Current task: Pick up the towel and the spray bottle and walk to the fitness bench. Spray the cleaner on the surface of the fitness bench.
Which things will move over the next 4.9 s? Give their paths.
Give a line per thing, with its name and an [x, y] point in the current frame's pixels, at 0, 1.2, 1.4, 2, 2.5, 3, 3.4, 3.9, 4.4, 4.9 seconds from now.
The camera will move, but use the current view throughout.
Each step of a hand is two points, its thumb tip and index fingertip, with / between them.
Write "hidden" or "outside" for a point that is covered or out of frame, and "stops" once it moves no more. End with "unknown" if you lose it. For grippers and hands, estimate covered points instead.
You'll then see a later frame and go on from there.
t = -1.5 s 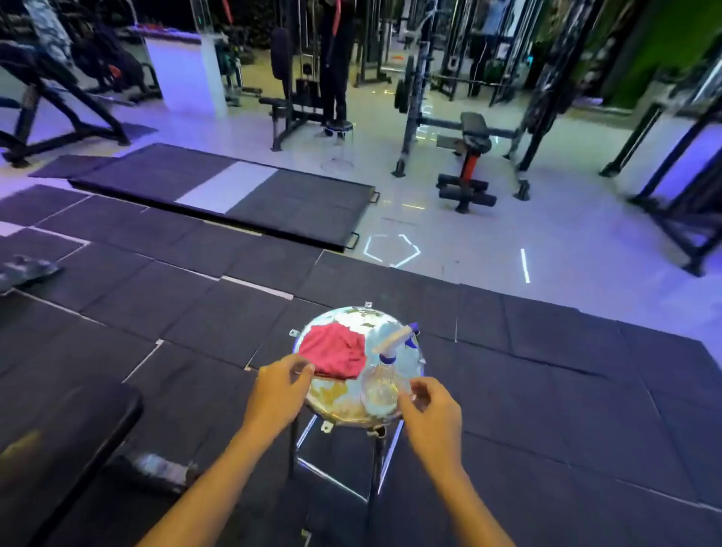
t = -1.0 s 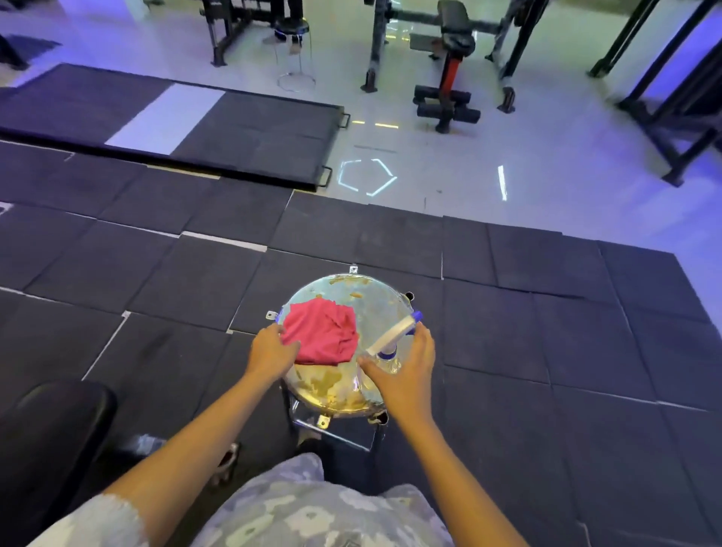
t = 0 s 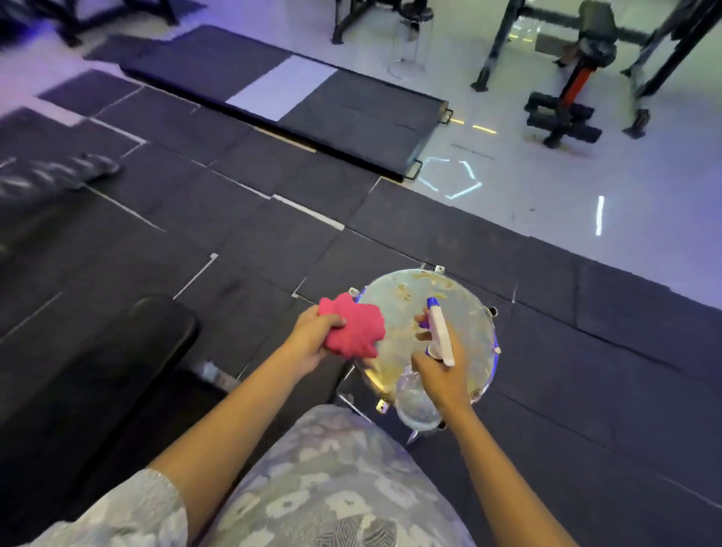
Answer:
pink towel: [353, 325] outside outside outside stops
clear spray bottle with white and blue trigger: [425, 372] outside outside [38, 471] [89, 401] [164, 342] [164, 404] [74, 474] outside outside
left hand: [345, 324]/[344, 308] outside outside [2, 495]/outside [60, 420]/[41, 411] [131, 361]/[122, 347] [106, 407]/[96, 391] [16, 504]/[1, 496] outside outside
right hand: [417, 359]/[419, 314] outside outside [4, 482]/[4, 487] [65, 399]/[66, 405] [144, 335]/[137, 323] [140, 397]/[143, 396] [43, 482]/[34, 477] outside outside

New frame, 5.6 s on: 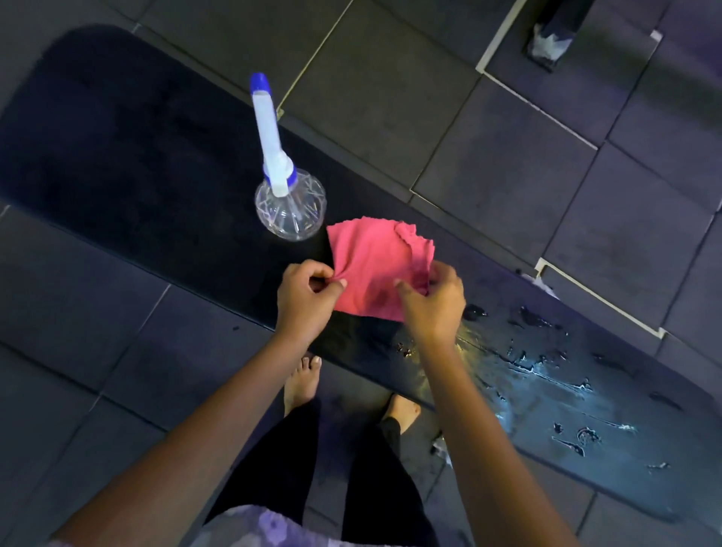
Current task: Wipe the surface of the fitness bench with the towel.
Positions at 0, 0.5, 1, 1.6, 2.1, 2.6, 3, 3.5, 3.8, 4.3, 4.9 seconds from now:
pink towel: [379, 267] [382, 272] [431, 280] [427, 279] [466, 299] [585, 357] [521, 323] [551, 337] [615, 373] [710, 421] [620, 405]
left hand: [342, 283]/[335, 277] [357, 276]/[354, 267] [375, 291]/[375, 270] [363, 293]/[356, 252] [404, 300]/[404, 262] [448, 310]/[448, 274] [450, 310]/[448, 275] [492, 331]/[496, 294] [527, 349]/[527, 311] [560, 380]/[559, 345] [580, 411]/[589, 373]
right hand: [396, 285]/[423, 271] [406, 285]/[410, 278] [471, 312]/[495, 298] [391, 271]/[405, 234] [452, 294]/[470, 255] [618, 349]/[606, 316] [479, 336]/[494, 285] [537, 336]/[550, 299] [604, 374]/[630, 343] outside [610, 400]/[617, 369]

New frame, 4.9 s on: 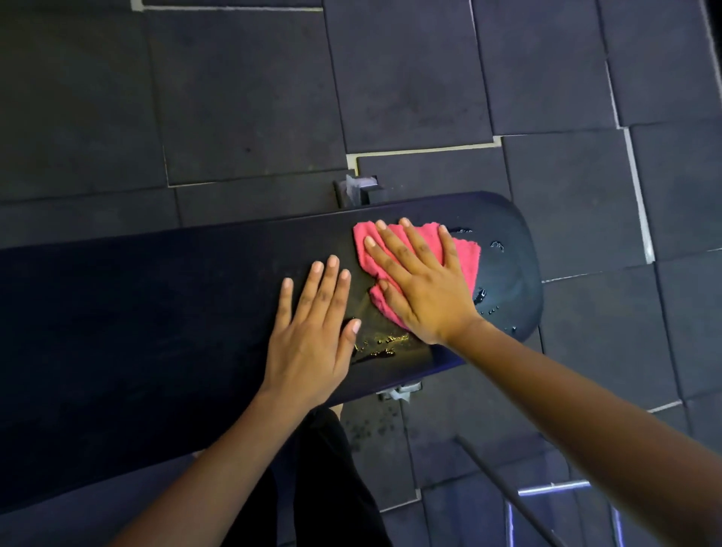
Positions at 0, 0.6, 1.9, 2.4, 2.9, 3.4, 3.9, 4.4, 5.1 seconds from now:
pink towel: [415, 268] [514, 258] [404, 322] [387, 276] [290, 332] [308, 261] [272, 381] [287, 265] [262, 328]
left hand: [352, 319]/[339, 271] [361, 312]/[348, 266] [273, 309]/[267, 266] [184, 331]/[164, 282] [167, 333]/[155, 288] [153, 331]/[143, 290] [152, 332]/[144, 293] [152, 334]/[146, 292] [149, 340]/[142, 295]
right hand: [381, 281]/[373, 241] [506, 249]/[535, 227] [383, 318]/[417, 273] [368, 264]/[399, 217] [244, 339]/[269, 277] [260, 265]/[273, 206] [236, 406]/[201, 367] [250, 269]/[256, 210] [237, 350]/[225, 280]

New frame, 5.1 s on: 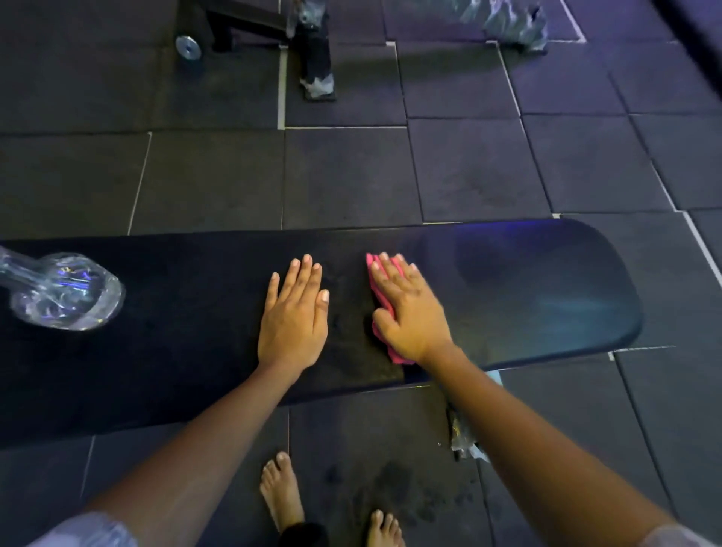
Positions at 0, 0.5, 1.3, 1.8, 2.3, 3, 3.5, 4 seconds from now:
pink towel: [389, 307] [436, 264] [397, 325] [515, 309] [537, 295] [500, 316] [432, 322] [487, 307]
left hand: [322, 290]/[314, 264] [322, 292]/[314, 265] [322, 291]/[313, 264] [322, 290]/[314, 265] [320, 290]/[314, 265] [323, 289]/[314, 266] [323, 288]/[316, 265] [271, 332]/[269, 300]
right hand: [380, 309]/[375, 256] [434, 250]/[449, 214] [391, 326]/[387, 281] [516, 307]/[510, 272] [528, 298]/[510, 244] [456, 331]/[484, 286] [390, 325]/[413, 286] [514, 295]/[513, 264]

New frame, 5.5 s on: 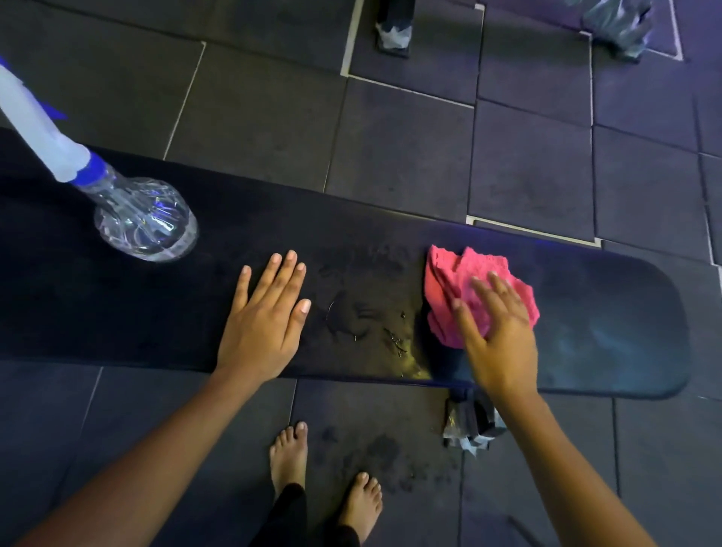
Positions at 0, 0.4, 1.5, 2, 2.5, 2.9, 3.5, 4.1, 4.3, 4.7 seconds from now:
pink towel: [475, 294] [475, 300] [490, 304] [508, 287] [481, 292] [506, 255] [452, 312] [426, 309] [402, 306] [459, 256]
left hand: [304, 301]/[299, 266] [391, 306]/[399, 294] [438, 344]/[447, 313] [460, 301]/[461, 292] [428, 319]/[439, 314] [454, 229]/[468, 220] [389, 345]/[397, 321] [323, 308]/[327, 283] [296, 295]/[303, 272] [284, 301]/[285, 272]
right hand: [457, 302]/[471, 277] [484, 315]/[486, 306] [468, 362]/[483, 346] [557, 237]/[550, 232] [499, 340]/[500, 321] [576, 245]/[564, 224] [469, 369]/[475, 319] [385, 298]/[405, 267] [374, 307]/[346, 298] [426, 251]/[416, 231]

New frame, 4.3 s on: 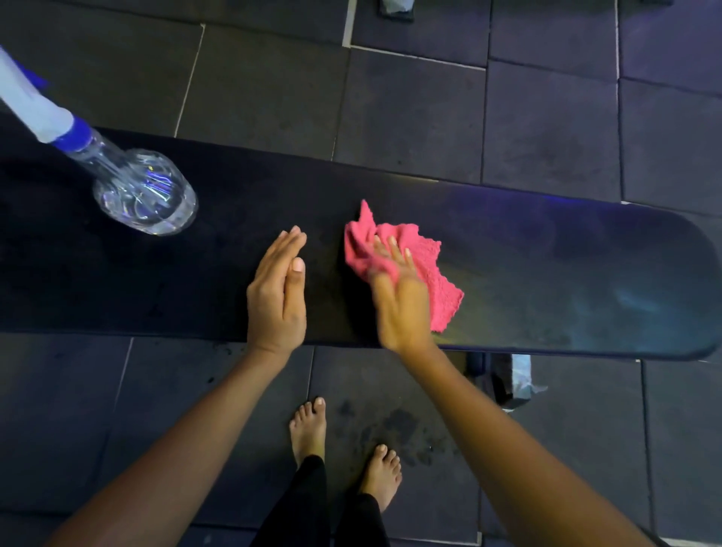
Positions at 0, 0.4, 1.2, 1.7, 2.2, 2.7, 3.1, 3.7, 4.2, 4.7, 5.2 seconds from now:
pink towel: [403, 266] [462, 213] [358, 245] [356, 282] [430, 193] [326, 289] [391, 199] [306, 276] [305, 216] [257, 307] [305, 166]
left hand: [294, 259]/[301, 237] [284, 268]/[285, 240] [275, 266]/[279, 245] [275, 264]/[280, 245] [278, 264]/[280, 239] [275, 278]/[280, 246] [267, 271]/[275, 241] [232, 281]/[244, 254] [197, 288]/[217, 260] stops
right hand: [373, 267]/[346, 261] [426, 209]/[417, 192] [299, 267]/[330, 218] [335, 308]/[317, 296] [414, 202]/[404, 192] [334, 309]/[309, 305] [380, 219]/[374, 193] [309, 286]/[288, 267] [296, 238]/[280, 214] [269, 323]/[248, 321] [287, 181]/[278, 168]

